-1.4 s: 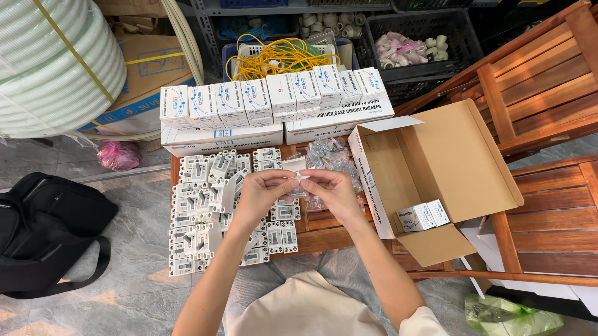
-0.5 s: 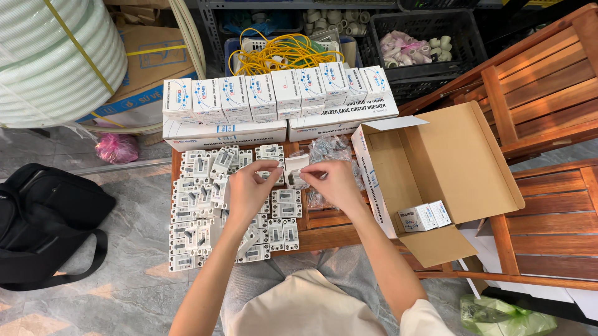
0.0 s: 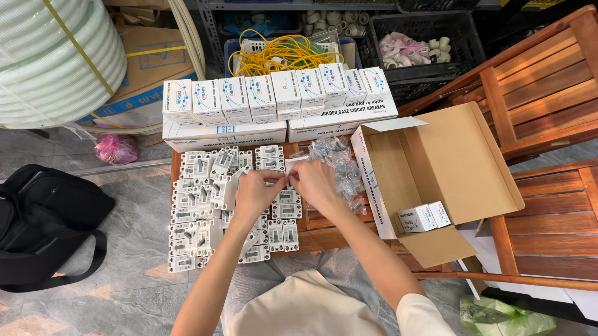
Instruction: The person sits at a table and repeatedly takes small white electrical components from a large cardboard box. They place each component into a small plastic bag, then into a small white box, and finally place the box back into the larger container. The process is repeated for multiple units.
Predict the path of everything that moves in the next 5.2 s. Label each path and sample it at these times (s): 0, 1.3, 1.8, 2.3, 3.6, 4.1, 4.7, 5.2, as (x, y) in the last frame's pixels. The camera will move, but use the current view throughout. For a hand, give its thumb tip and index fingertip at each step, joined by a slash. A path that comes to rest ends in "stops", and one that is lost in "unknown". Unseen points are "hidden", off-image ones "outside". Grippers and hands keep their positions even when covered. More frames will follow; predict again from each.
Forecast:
small white product box: (295, 168) (299, 173) (298, 178) (298, 178) (300, 177) (301, 178) (369, 77) (359, 81)
left hand: (283, 180)/(284, 177) (286, 185)/(296, 177) (288, 184)/(293, 178) (284, 184)/(286, 179) (286, 185)/(293, 181) (288, 184)/(296, 182) (283, 177)/(283, 166) (286, 184)/(290, 178)
right hand: (292, 180)/(290, 180) (307, 165)/(304, 169) (306, 174)/(305, 165) (308, 178)/(303, 168) (309, 186)/(304, 181) (307, 188)/(303, 160) (379, 95)/(384, 77) (371, 102)/(372, 82)

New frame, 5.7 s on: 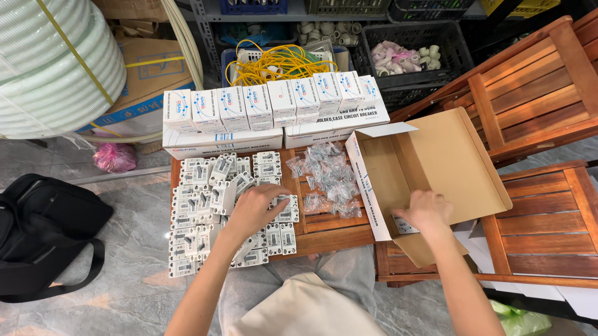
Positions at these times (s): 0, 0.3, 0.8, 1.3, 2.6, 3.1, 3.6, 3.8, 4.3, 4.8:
small white product box: (425, 217) (425, 218) (402, 176) (319, 189) (306, 187) (307, 179) (302, 180) (300, 180) (297, 174) (299, 175)
left hand: (285, 200)/(290, 195) (284, 197)/(287, 193) (294, 195)/(301, 189) (311, 198)/(313, 176) (288, 188)/(305, 169) (296, 176)/(299, 163) (290, 161)/(297, 158) (288, 161)/(298, 157) (299, 177)/(294, 155) (280, 181)/(289, 161)
right hand: (394, 213)/(417, 205) (410, 218)/(420, 205) (402, 181)/(412, 156) (304, 200)/(323, 154) (300, 200)/(304, 169) (299, 194)/(311, 164) (292, 187)/(305, 169) (301, 174)/(307, 163) (300, 178)/(303, 171) (315, 178)/(311, 180)

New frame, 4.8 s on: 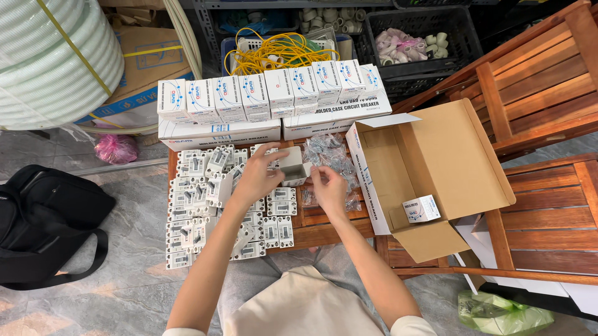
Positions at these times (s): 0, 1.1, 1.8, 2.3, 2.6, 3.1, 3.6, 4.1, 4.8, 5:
white circuit breaker: (219, 189) (235, 179) (233, 181) (286, 185) (288, 185) (290, 180) (292, 181) (295, 178) (300, 180) (313, 169)
left hand: (277, 173)/(286, 154) (247, 172)/(253, 158) (233, 193)/(227, 176) (283, 201)/(267, 158) (295, 192)/(280, 171) (297, 195)/(275, 169) (300, 196)/(280, 170) (300, 189)/(287, 166) (295, 192)/(297, 162) (299, 196)/(287, 159)
right hand: (313, 171)/(308, 173) (365, 183)/(364, 168) (334, 180)/(336, 170) (292, 193)/(293, 175) (287, 198)/(289, 171) (292, 202)/(293, 174) (290, 203)/(294, 172) (283, 204)/(296, 169) (301, 192)/(305, 169) (322, 163)/(321, 152)

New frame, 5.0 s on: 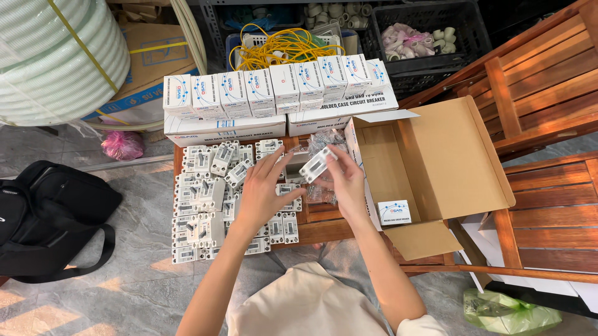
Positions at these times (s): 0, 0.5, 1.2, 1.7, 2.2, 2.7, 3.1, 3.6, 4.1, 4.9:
white circuit breaker: (318, 164) (305, 161) (298, 169) stops
small clear bag of screws: hidden hidden hidden (339, 181) (331, 170) (319, 180) (307, 180) (299, 165) (290, 168) hidden
left hand: (304, 191)/(291, 154) (289, 183)/(287, 162) (288, 183)/(286, 161) (287, 182)/(287, 164) (288, 182)/(288, 161) (318, 188)/(313, 170) (305, 174)/(300, 173) (284, 173)/(284, 158) (284, 180)/(286, 160) (286, 179)/(291, 168)
right hand: (327, 158)/(326, 147) (306, 159)/(318, 149) (295, 175)/(300, 171) (337, 180)/(343, 176) (337, 170)/(338, 168) (326, 172)/(326, 166) (302, 189)/(306, 173) (310, 168)/(309, 161) (291, 173)/(289, 172) (318, 166)/(315, 159)

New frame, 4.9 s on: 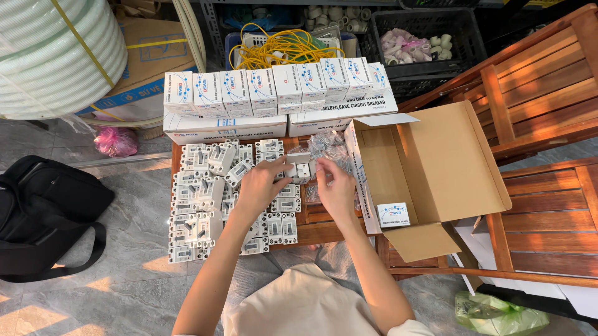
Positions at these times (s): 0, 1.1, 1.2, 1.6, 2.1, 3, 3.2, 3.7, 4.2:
small white product box: (299, 170) (298, 173) (298, 173) (299, 173) (302, 173) (336, 150) (328, 144) (298, 137) (299, 136)
left hand: (286, 180)/(292, 169) (285, 179)/(292, 166) (288, 177)/(294, 172) (287, 179)/(292, 176) (285, 179)/(292, 178) (313, 170)/(314, 152) (317, 180)/(314, 163) (325, 195)/(314, 175) (322, 191)/(320, 181)
right hand: (319, 168)/(316, 160) (308, 175)/(306, 169) (308, 174)/(306, 170) (308, 176)/(305, 176) (308, 178)/(307, 177) (346, 164)/(351, 145) (338, 154)/(340, 137) (307, 147)/(305, 132) (390, 200)/(402, 181)

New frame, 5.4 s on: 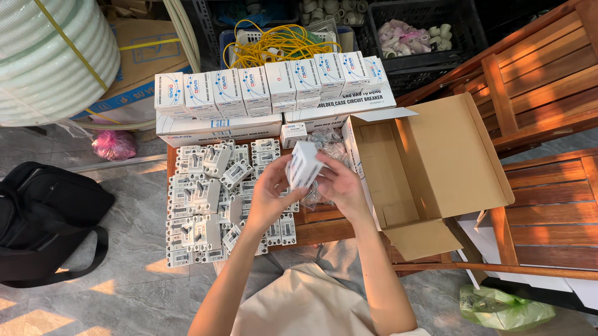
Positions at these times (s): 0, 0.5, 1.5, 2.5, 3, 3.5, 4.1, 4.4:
small white product box: (304, 166) (293, 162) (303, 174) (309, 206) (309, 207) (300, 179) (303, 182) (304, 184)
left hand: (309, 193)/(292, 156) (286, 179)/(280, 146) (287, 187)/(295, 157) (289, 215)/(304, 202) (289, 214)/(296, 200) (285, 182)/(294, 163) (279, 170)/(297, 151) (293, 164)/(299, 157)
right hand: (314, 190)/(318, 157) (309, 176)/(320, 140) (317, 159)/(302, 168) (297, 184)/(303, 207) (298, 185)/(305, 207) (313, 173)/(297, 153) (288, 199)/(301, 164) (289, 194)/(310, 162)

